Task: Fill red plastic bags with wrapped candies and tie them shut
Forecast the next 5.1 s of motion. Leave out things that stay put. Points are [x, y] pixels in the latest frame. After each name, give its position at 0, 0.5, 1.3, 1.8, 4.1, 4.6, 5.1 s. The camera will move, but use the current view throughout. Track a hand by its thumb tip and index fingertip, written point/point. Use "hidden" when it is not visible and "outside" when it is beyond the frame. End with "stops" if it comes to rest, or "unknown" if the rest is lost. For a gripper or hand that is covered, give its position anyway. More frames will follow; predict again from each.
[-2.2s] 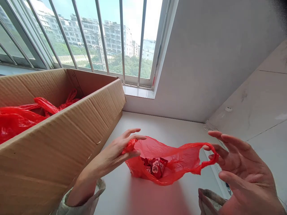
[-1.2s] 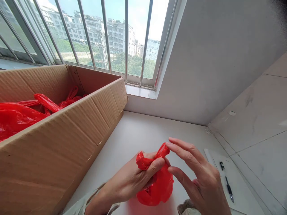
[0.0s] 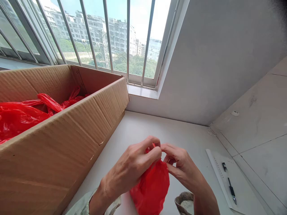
red plastic bag of wrapped candies: [151, 185] [156, 185] [168, 158] [167, 165] hidden hidden hidden
left hand: [150, 153]/[155, 164] [156, 153]/[152, 166] [143, 184]/[150, 198] [140, 175]/[145, 186] unknown
right hand: [162, 164]/[150, 149] [165, 152]/[164, 155] [185, 133]/[186, 134] [183, 137]/[182, 130] unknown

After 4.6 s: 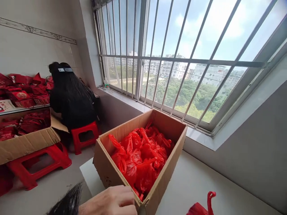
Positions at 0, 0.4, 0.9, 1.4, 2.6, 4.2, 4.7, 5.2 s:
red plastic bag of wrapped candies: hidden hidden [166, 127] [143, 128] [146, 124] hidden hidden hidden

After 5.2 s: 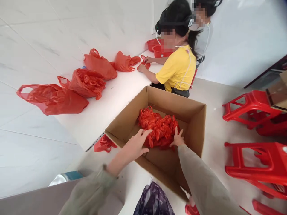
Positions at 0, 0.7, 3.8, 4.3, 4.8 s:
bunch of tied red plastic bags: [150, 124] [149, 121] [130, 126] hidden hidden
bunch of tied red plastic bags: [167, 131] [169, 125] [175, 118] outside hidden
left hand: [147, 153]/[153, 134] [148, 121]/[149, 124] [125, 128]/[136, 123] unknown
right hand: [169, 147]/[176, 127] [167, 124]/[168, 123] [173, 110]/[172, 111] outside/[147, 212] unknown

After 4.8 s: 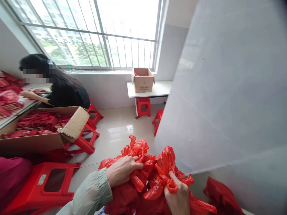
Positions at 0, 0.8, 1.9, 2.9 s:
bunch of tied red plastic bags: [128, 179] [92, 148] [163, 100] [168, 88]
bunch of tied red plastic bags: [168, 185] [101, 163] [166, 114] [178, 92]
left hand: [128, 172]/[137, 175] [91, 148]/[95, 151] [164, 97]/[165, 99] [170, 87]/[173, 87]
right hand: [171, 185]/[166, 174] [112, 159]/[110, 157] [171, 113]/[170, 113] [178, 91]/[178, 90]

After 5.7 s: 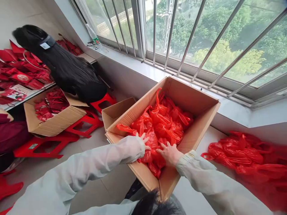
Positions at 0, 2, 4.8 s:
left hand: [140, 157]/[150, 151] [151, 119]/[153, 117] unknown
right hand: [163, 154]/[159, 149] [166, 138]/[162, 137] [241, 202]/[232, 188]

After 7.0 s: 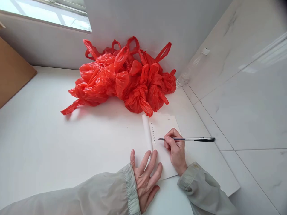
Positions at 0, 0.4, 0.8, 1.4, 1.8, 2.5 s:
black and clear pen: [187, 139] [184, 141] [183, 146] [190, 150] [195, 158] [196, 161]
right hand: [165, 136]/[169, 142] [161, 136]/[167, 143] [157, 139]/[161, 145] [160, 140]/[164, 147] [162, 144]/[166, 153] [162, 145]/[166, 153]

